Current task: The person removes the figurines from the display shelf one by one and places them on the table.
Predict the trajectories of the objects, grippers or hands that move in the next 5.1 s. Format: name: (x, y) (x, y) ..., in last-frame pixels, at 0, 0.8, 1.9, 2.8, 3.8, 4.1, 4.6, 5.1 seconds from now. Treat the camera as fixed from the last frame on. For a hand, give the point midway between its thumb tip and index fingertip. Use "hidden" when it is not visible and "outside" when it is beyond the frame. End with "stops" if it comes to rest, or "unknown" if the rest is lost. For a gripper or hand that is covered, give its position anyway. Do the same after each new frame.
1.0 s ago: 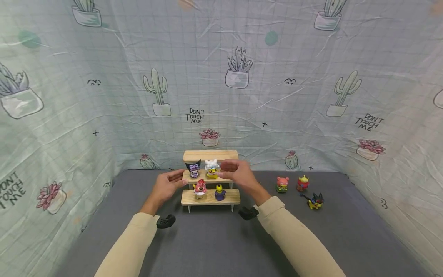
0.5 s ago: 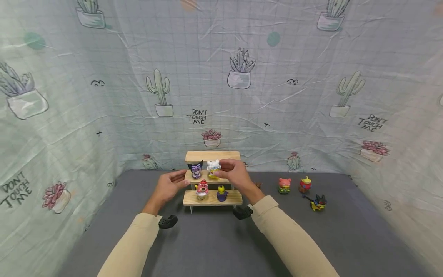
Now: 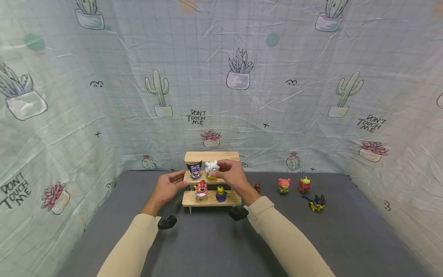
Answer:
white and yellow figurine: (213, 170) (213, 171) (217, 172) (231, 174) (248, 178) (252, 179) (258, 180) (265, 181)
right hand: (211, 168) (212, 170) (216, 172) (230, 174) (247, 176) (251, 177) (258, 178) (264, 179)

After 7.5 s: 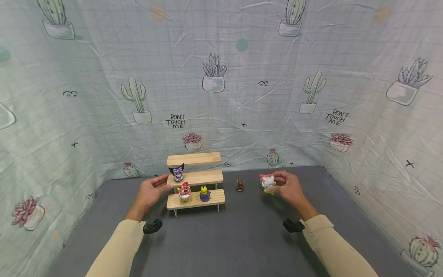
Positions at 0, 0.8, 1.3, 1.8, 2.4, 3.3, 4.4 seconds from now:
white and yellow figurine: (268, 184) (271, 187) (272, 189) (272, 191) stops
right hand: (268, 183) (272, 186) (272, 188) (272, 190) (272, 192) (271, 194) (272, 182)

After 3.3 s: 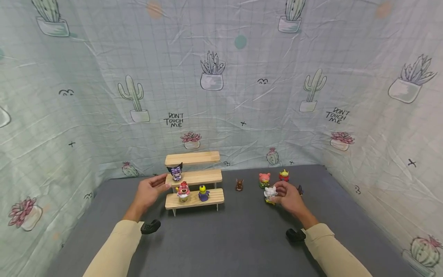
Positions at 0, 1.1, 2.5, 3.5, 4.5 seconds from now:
right hand: (270, 194) (271, 182) (227, 172) (207, 169) (189, 167)

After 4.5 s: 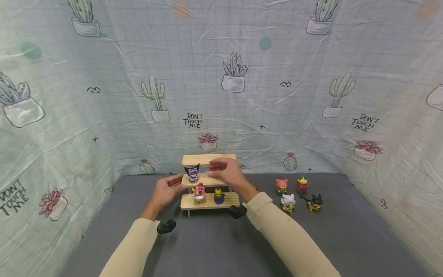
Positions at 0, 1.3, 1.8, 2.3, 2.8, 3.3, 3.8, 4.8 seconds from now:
black and purple Kuromi figurine: (193, 173) (193, 173) (192, 174) (193, 173) (200, 169) (210, 170) (218, 172) (233, 175)
right hand: (207, 168) (191, 168) (189, 172) (190, 172) (197, 168) (208, 169) (216, 171) (232, 175)

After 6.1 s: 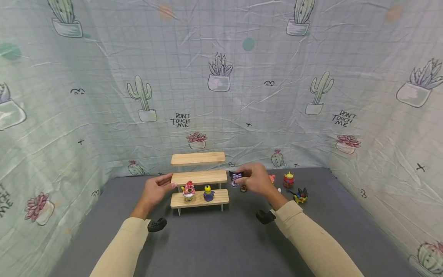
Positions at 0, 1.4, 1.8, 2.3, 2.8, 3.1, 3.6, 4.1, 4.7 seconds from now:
black and purple Kuromi figurine: (236, 178) (246, 185) (248, 187) (248, 190) (248, 193) stops
right hand: (234, 178) (245, 185) (247, 186) (247, 190) (246, 193) (246, 194) (244, 196) (245, 194) (243, 183)

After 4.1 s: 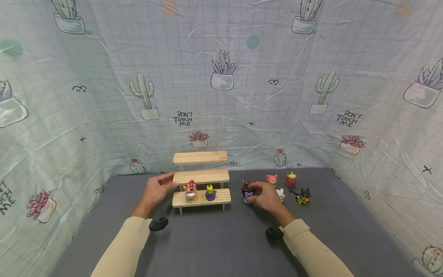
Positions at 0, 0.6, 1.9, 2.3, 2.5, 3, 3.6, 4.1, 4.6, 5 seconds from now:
yellow-headed figurine in blue robe: (210, 193) (210, 193) (210, 193) (209, 192) (210, 192) (209, 193) (211, 192) (219, 192) (230, 193) (240, 195)
right hand: (247, 194) (245, 183) (208, 189) (204, 189) (204, 189) (203, 192) (207, 192) (216, 192) (226, 194) (235, 195)

